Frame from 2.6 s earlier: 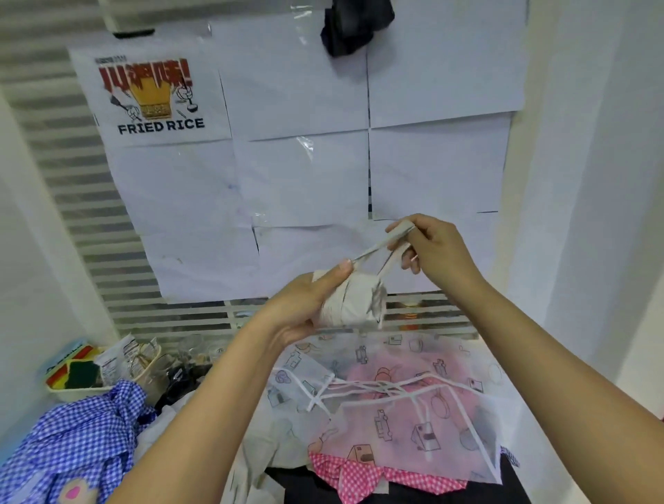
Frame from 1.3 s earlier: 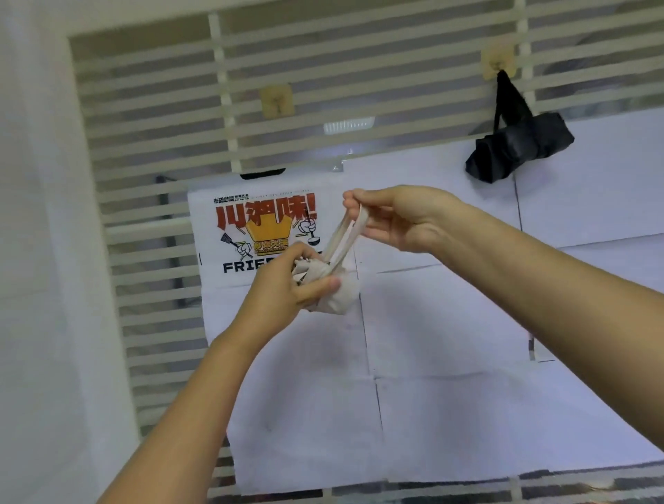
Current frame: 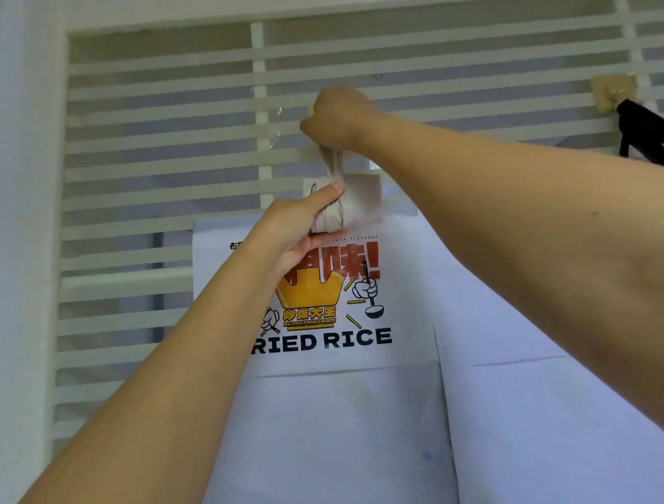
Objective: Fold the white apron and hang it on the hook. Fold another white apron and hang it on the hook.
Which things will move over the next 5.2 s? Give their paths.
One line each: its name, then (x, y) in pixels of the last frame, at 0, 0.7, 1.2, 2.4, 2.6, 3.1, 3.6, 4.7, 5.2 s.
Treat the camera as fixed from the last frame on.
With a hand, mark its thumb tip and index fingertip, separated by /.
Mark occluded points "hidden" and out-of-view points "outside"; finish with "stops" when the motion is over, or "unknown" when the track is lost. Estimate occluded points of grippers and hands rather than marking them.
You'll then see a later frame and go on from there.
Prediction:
rolled-up white apron: (340, 203) (335, 226) (345, 219) hidden hidden hidden hidden hidden hidden
left hand: (345, 187)/(343, 198) (334, 218)/(333, 253) (394, 390)/(371, 398) unknown
right hand: (319, 120)/(328, 127) (352, 233)/(345, 191) (434, 312)/(426, 295) unknown

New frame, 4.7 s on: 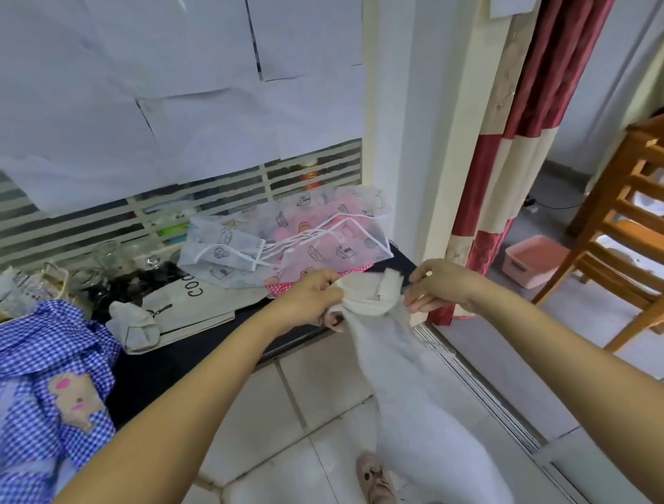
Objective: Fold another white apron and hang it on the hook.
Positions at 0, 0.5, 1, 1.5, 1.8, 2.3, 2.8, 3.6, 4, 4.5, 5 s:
white apron with utensil print: (405, 390) (320, 377) (322, 352) (304, 372) (304, 376) (271, 390) (279, 359) (282, 257) (282, 271) (297, 281) (302, 280)
left hand: (340, 298)/(346, 297) (317, 276)/(314, 277) (245, 289)/(232, 327) (280, 299)/(287, 302) (281, 306)/(287, 315) (207, 296)/(192, 331) (180, 246)/(174, 284) (211, 193)/(206, 203) (226, 216)/(214, 213) (304, 262)/(282, 243) (298, 252)/(277, 242)
right hand: (405, 301)/(406, 288) (325, 321)/(316, 287) (320, 276)/(305, 284) (304, 319)/(301, 314) (361, 330)/(358, 334) (352, 296)/(336, 299) (342, 213)/(342, 225) (290, 178)/(300, 188) (286, 202)/(287, 201) (304, 232)/(311, 228) (365, 245)/(368, 239)

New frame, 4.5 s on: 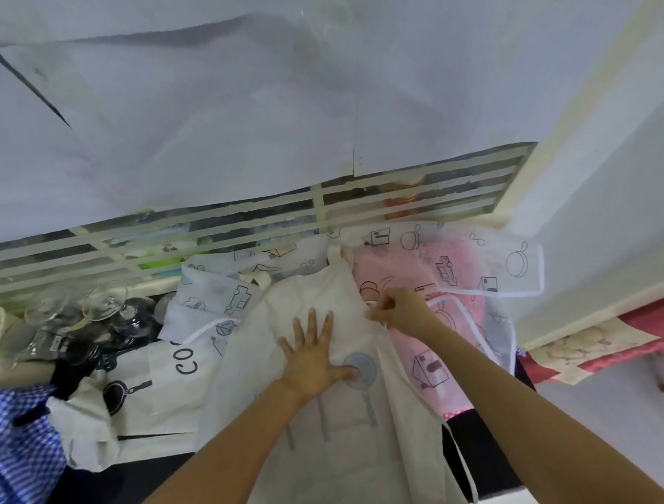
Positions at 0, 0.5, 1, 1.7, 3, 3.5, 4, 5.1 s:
white apron with utensil print: (337, 421) (345, 433) (322, 435) (324, 443) (336, 458) (334, 472) (316, 486) (295, 490)
left hand: (358, 369)/(329, 311) (350, 366)/(322, 307) (348, 430)/(319, 366) (352, 473)/(315, 385) (199, 500)/outside (208, 478)/(252, 479) (98, 451)/(104, 475) outside
right hand: (368, 315)/(383, 314) (479, 394)/(491, 393) (456, 404)/(472, 366) (471, 496)/(474, 502) (315, 472)/(323, 426) (301, 488)/(318, 440) (308, 495)/(325, 440) (321, 491)/(324, 418)

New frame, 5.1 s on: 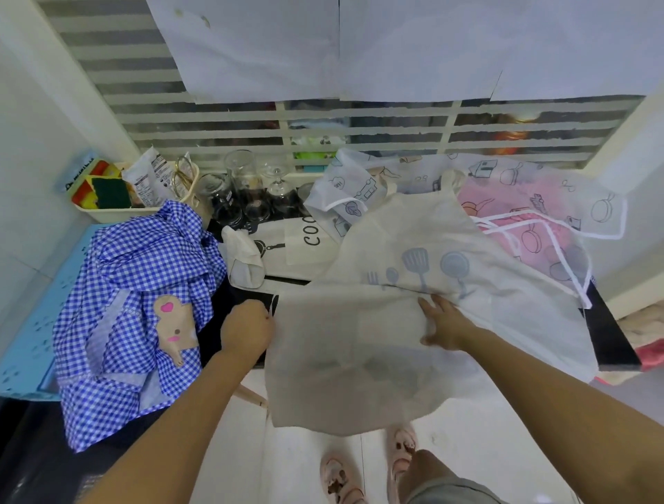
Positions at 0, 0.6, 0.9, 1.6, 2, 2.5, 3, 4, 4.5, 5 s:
white apron with utensil print: (410, 317) (425, 312) (428, 313) (432, 327) (443, 364) (483, 419) outside outside (530, 486) (560, 166)
left hand: (264, 318)/(264, 329) (422, 372)/(405, 308) (424, 369)/(408, 302) (417, 379)/(413, 343) (414, 471)/outside (390, 481)/(393, 482) outside (369, 430)/(368, 439) (407, 384)/(413, 381) outside
right hand: (418, 338)/(423, 292) (479, 388)/(468, 383) (446, 413)/(445, 410) (469, 424)/(455, 410) (507, 481)/(501, 464) outside outside unknown

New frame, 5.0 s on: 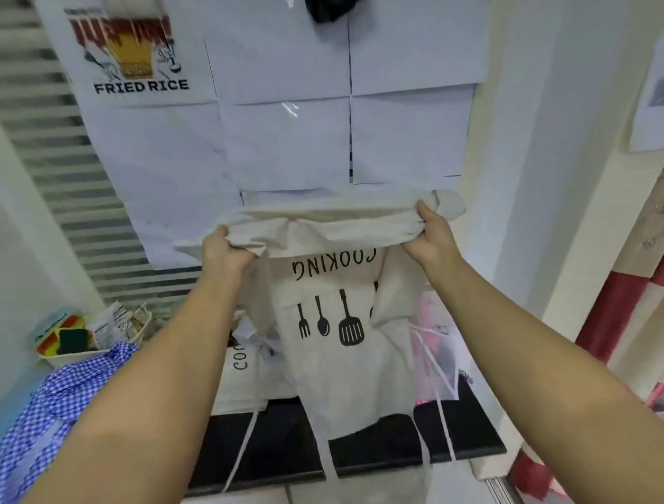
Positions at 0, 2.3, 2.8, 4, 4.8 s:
white apron with utensil print: (334, 296) (364, 387) (352, 383) (348, 386) (344, 402)
left hand: (234, 226)/(246, 219) (271, 317)/(268, 327) (282, 341)/(277, 343) (226, 426)/(213, 445) (267, 382)/(272, 368)
right hand: (411, 205)/(397, 210) (426, 300)/(425, 312) (380, 329)/(377, 323) (387, 451)/(370, 453) (373, 353)/(367, 343)

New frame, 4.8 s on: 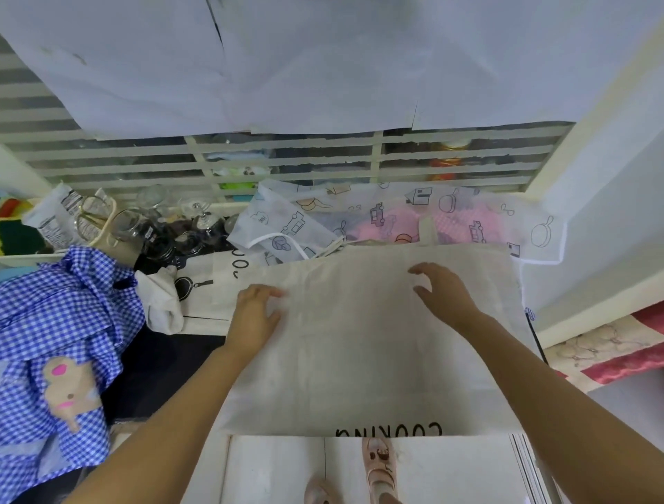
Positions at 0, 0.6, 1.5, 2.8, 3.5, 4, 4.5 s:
white apron with utensil print: (373, 348) (387, 335) (373, 330) (325, 339) (303, 338) (304, 342) (293, 340)
left hand: (274, 315)/(280, 296) (341, 260)/(336, 255) (410, 343)/(399, 292) (277, 335)/(277, 351) (236, 363)/(230, 375) (148, 340)/(162, 342) (131, 364)/(135, 359)
right hand: (418, 288)/(411, 272) (415, 256)/(416, 252) (445, 266)/(446, 247) (324, 313)/(328, 284) (334, 470)/(313, 397) (375, 463)/(337, 398) (356, 459)/(322, 406)

